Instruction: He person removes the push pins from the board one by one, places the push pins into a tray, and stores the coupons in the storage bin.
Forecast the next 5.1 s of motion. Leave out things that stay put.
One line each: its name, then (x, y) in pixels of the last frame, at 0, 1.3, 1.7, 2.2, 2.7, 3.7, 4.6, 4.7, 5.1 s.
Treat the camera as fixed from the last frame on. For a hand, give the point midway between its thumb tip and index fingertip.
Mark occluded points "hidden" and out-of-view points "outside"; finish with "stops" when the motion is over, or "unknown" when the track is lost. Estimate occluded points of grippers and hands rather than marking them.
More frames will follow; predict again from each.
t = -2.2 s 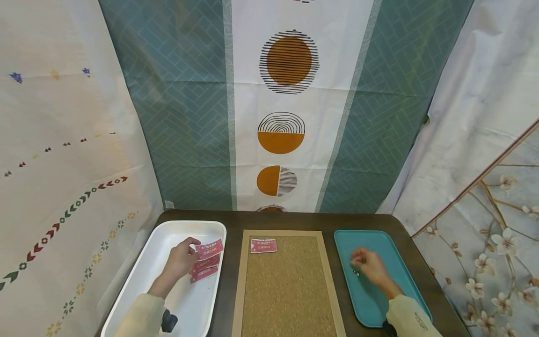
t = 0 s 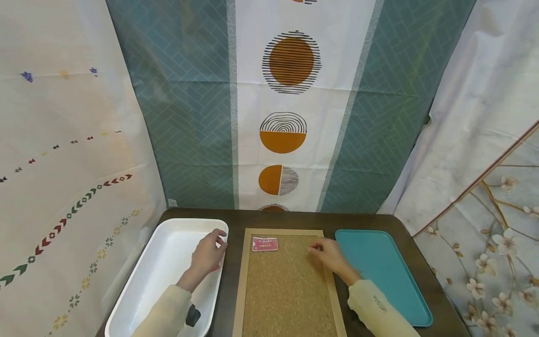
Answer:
left hand: (223, 241) (240, 244) (245, 242) (248, 239) (250, 236) (252, 239) (255, 240) stops
right hand: (307, 251) (286, 247) (281, 246) (276, 244) (269, 239) (262, 238) stops

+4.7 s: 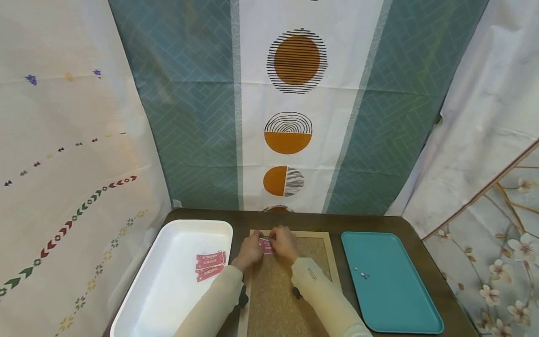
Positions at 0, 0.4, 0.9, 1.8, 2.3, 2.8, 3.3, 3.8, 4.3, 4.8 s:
small metal push pin: hidden hidden hidden hidden hidden (271, 239) (274, 237) (281, 235) (291, 236) (296, 237)
right hand: (267, 240) (267, 241) (267, 241) (266, 240) (268, 240) (269, 240) (272, 239) (279, 239) (288, 239) (295, 240)

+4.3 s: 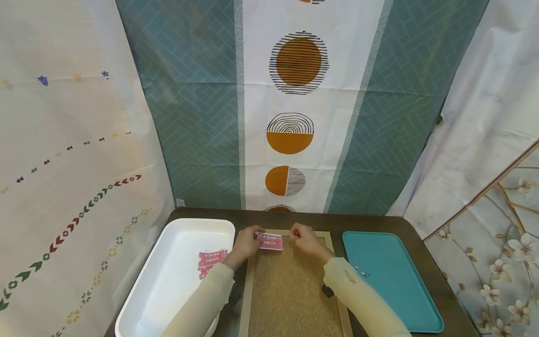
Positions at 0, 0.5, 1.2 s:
small metal push pin: (292, 235) (298, 236) (306, 236)
right hand: (290, 238) (296, 239) (304, 238)

